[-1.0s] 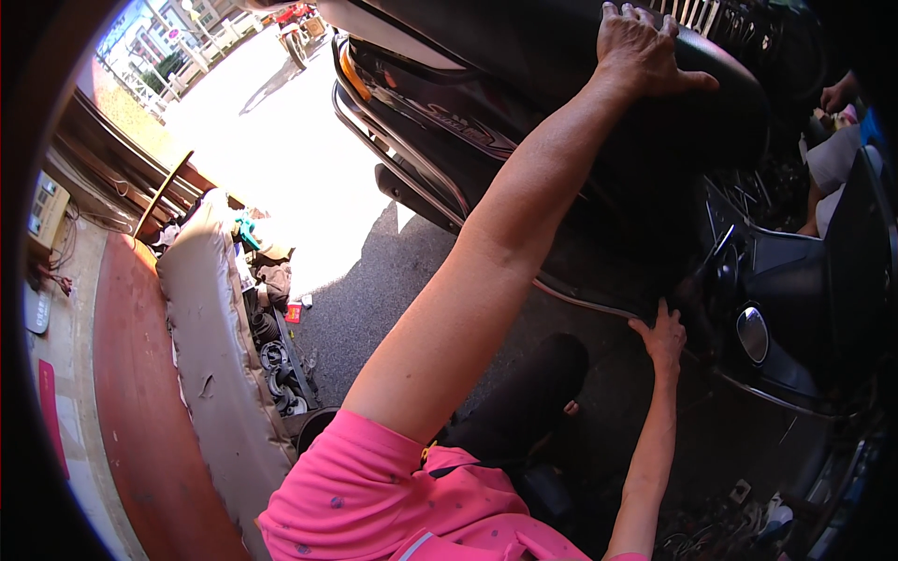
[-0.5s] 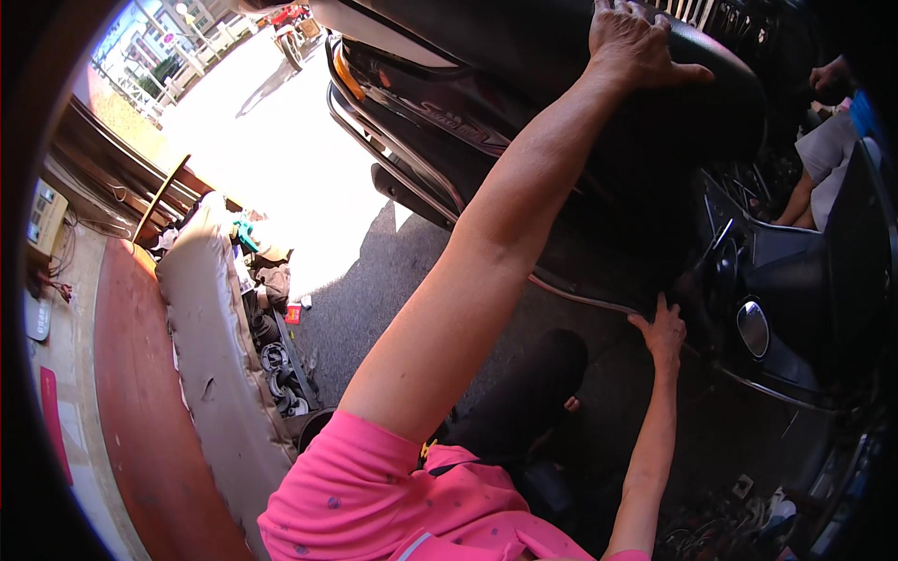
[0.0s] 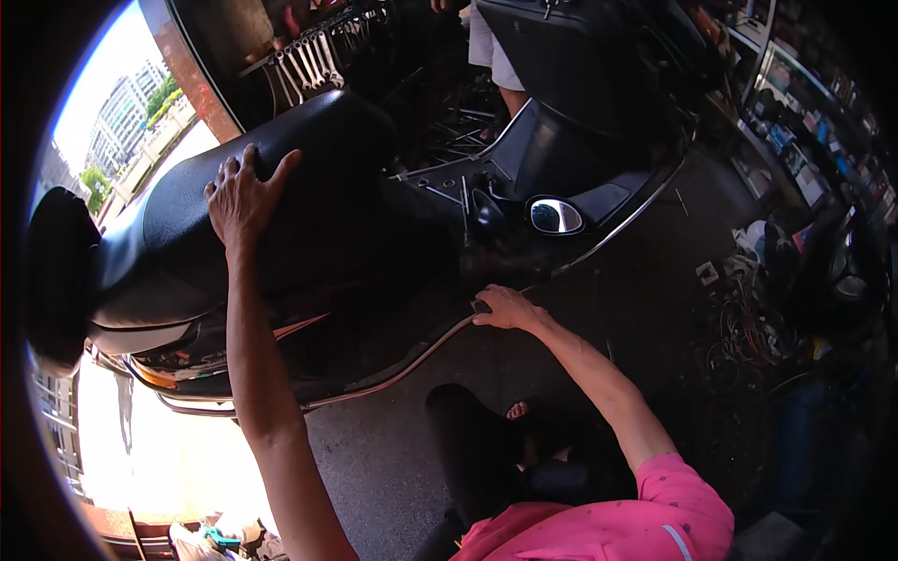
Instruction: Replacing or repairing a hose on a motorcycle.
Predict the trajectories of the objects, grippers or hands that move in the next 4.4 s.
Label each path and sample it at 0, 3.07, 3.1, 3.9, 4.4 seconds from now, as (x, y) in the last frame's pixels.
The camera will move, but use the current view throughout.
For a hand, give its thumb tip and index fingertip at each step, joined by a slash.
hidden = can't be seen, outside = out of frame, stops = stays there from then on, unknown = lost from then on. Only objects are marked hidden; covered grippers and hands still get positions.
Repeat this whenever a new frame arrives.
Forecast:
long yellowish air hose: hidden (709, 432) (710, 431) (748, 415) (587, 360)
short black tire inflator hose with metal ends: hidden (722, 401) (722, 401) (609, 333) (534, 401)
left hand: (294, 158)/(246, 147) (475, 182)/(455, 171) (474, 182)/(454, 171) (592, 338)/(596, 337) (468, 405)/(483, 373)
right hand: (478, 319)/(480, 290) (717, 446)/(719, 446) (717, 446)/(719, 448) (649, 368)/(654, 363) (624, 310)/(636, 308)

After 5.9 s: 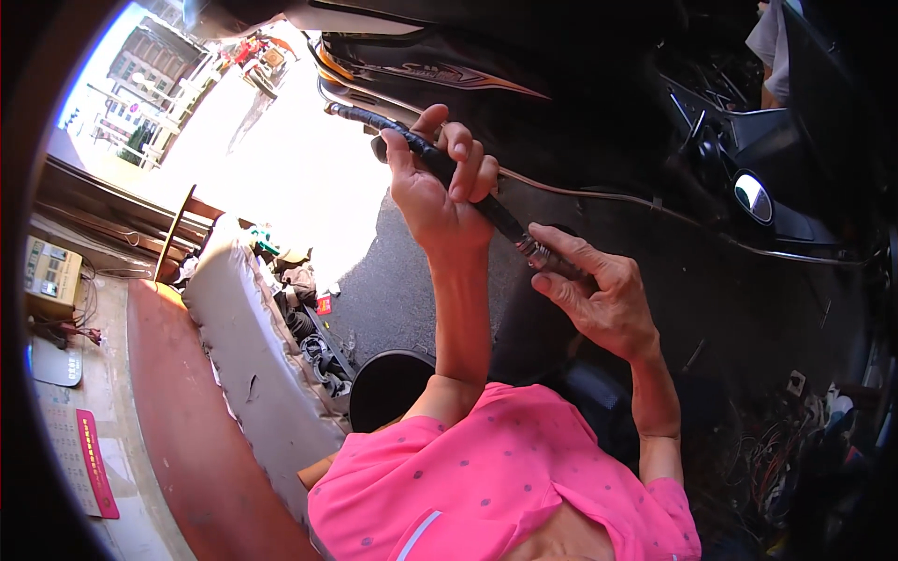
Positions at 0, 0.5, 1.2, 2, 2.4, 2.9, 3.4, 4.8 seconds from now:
long yellowish air hose: (558, 265) (542, 270) (502, 387) (551, 157) (561, 184) (560, 110) (616, 103) (584, 302)
short black tire inflator hose with metal ends: (438, 163) (384, 179) (247, 303) (397, 170) (314, 196) hidden hidden (401, 251)
left hand: (384, 134)/(442, 105) (314, 174)/(359, 107) (190, 340)/(221, 329) (444, 146)/(467, 139) (325, 176)/(336, 167) (397, 212)/(398, 208) (436, 217)/(454, 211) (338, 225)/(354, 218)
right hand: (547, 271)/(553, 222) (529, 292)/(529, 241) (501, 385)/(491, 352) (590, 171)/(585, 143) (848, 315)/(845, 321) (838, 175)/(851, 197) (742, 151)/(772, 175) unknown

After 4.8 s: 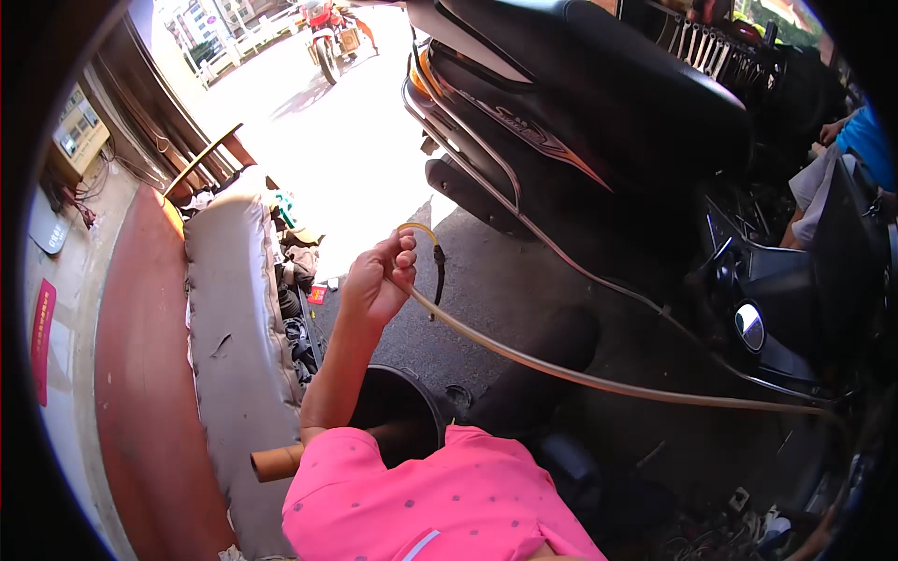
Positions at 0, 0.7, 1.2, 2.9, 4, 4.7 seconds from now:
long yellowish air hose: (589, 380) (604, 456) (603, 480) (588, 443) stops
short black tire inflator hose with metal ends: (439, 280) (467, 292) (490, 301) (562, 317) (535, 316) (535, 321)
left hand: (389, 232)/(407, 231) (475, 303)/(484, 312) (478, 305)/(481, 318) (489, 301)/(493, 312) (478, 301)/(484, 312) (477, 310)/(482, 320)
right hand: (822, 520)/(807, 538) (814, 531)/(799, 540) (814, 533)/(800, 541) (791, 544)/(779, 549) stops

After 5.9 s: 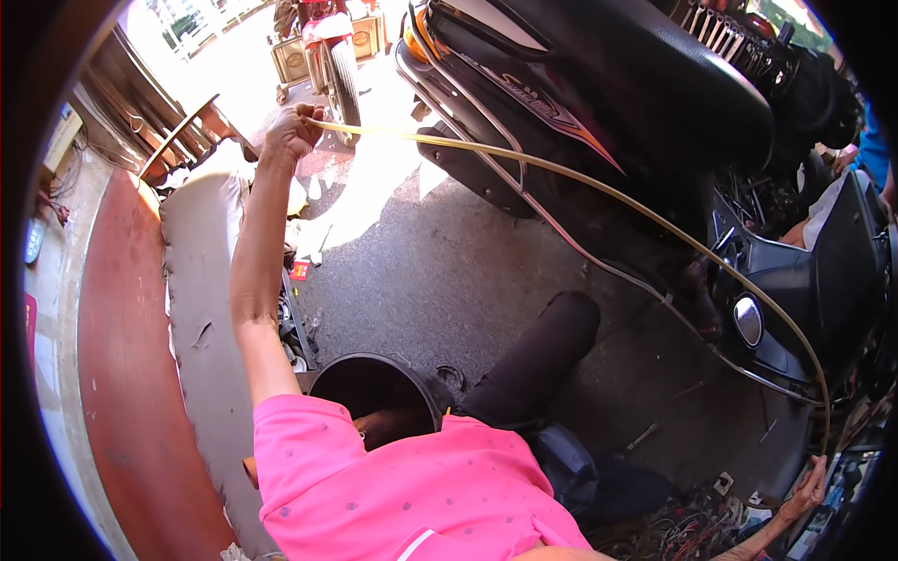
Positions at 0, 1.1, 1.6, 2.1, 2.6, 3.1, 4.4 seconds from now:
long yellowish air hose: (617, 195) (555, 138) (444, 271) (598, 321) (589, 348) (543, 399) (540, 406)
short black tire inflator hose with metal ends: hidden (310, 146) (312, 149) (312, 149) (315, 155) (312, 155) (341, 170)
black bucket with bamboo pipe: (376, 401) (376, 401) (376, 401) (376, 401) (376, 401) (376, 401) (328, 347)
left hand: (311, 105)/(317, 105) (283, 106)/(292, 107) (533, 286)/(524, 294) (540, 263)/(515, 255) (534, 271)/(508, 261) (479, 338)/(471, 305) (299, 315)/(277, 295)
right hand: (821, 465)/(819, 454) (756, 338)/(752, 333) (533, 292)/(544, 298) (697, 397)/(699, 403) (711, 454)/(705, 466) (691, 437)/(675, 454) (703, 470)/(682, 469)

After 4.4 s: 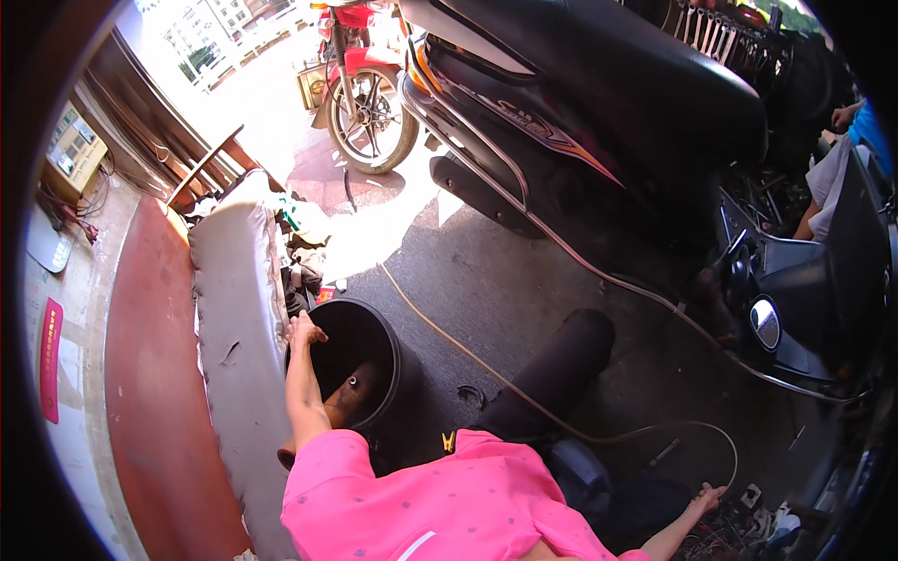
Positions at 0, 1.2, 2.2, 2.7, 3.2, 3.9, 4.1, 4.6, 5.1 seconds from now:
long yellowish air hose: (561, 425) (556, 421) (555, 413) (555, 412) (569, 416) (566, 408) (560, 406) (535, 322) (621, 383)
short black tire inflator hose with metal ends: (348, 188) (348, 188) (348, 188) (348, 188) (348, 188) (348, 188) (348, 188) (369, 219) (402, 245)
left hand: (324, 336)/(303, 317) (448, 307)/(464, 308) (478, 305)/(489, 311) (495, 314)/(502, 321) (519, 323)/(537, 335) (520, 330)/(528, 338) (519, 334)/(526, 340) (554, 326)/(570, 341) (573, 321)/(582, 334)
right hand: (727, 482)/(706, 482) (725, 474)/(703, 479) (724, 473)/(702, 478) (724, 472)/(702, 477) (725, 472)/(704, 475) (730, 469)/(707, 477) (730, 472)/(707, 477) (705, 440)/(717, 445) (665, 421)/(661, 428)

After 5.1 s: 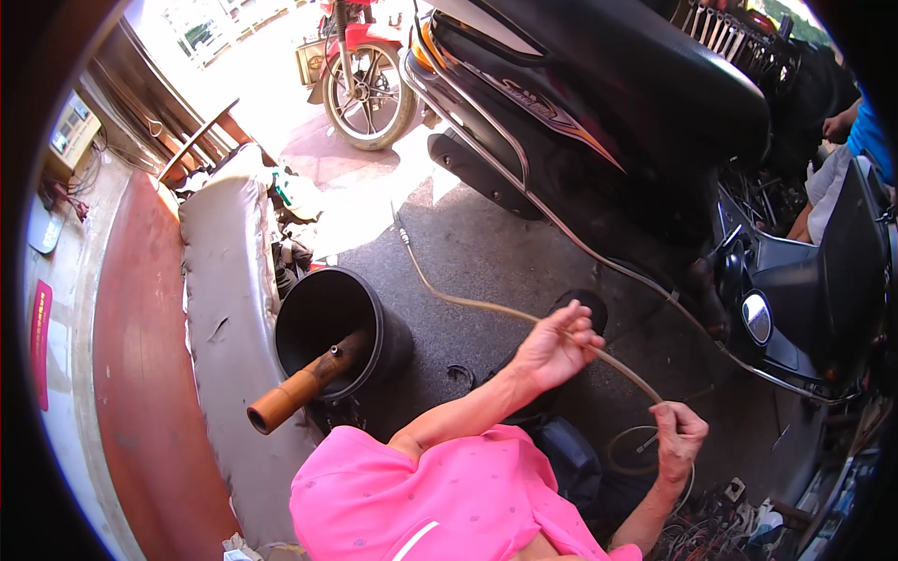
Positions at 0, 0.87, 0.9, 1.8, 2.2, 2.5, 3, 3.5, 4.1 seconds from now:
long yellowish air hose: (617, 365) (645, 395) (645, 396) (673, 304) (676, 327) (665, 374) (634, 395) (633, 399) (632, 404)
short black tire inflator hose with metal ends: (397, 220) (468, 275) (466, 273) (504, 296) (530, 313) (531, 321) (539, 335) (538, 348) (553, 353)
left hand: (571, 301)/(579, 314) (486, 329)/(489, 332) (484, 327)/(488, 330) (496, 284)/(502, 282) (555, 327)/(561, 323) (600, 354)/(605, 351) (624, 406)/(624, 415) (715, 445)/(735, 417) (737, 511)/(786, 469)
right hand: (659, 404)/(655, 412) (810, 502)/(813, 499) (807, 504)/(809, 502) (760, 479)/(756, 487) (731, 459)/(732, 467) (719, 414)/(731, 409) (655, 379)/(657, 387) (659, 394)/(661, 404) (658, 391)/(659, 402)

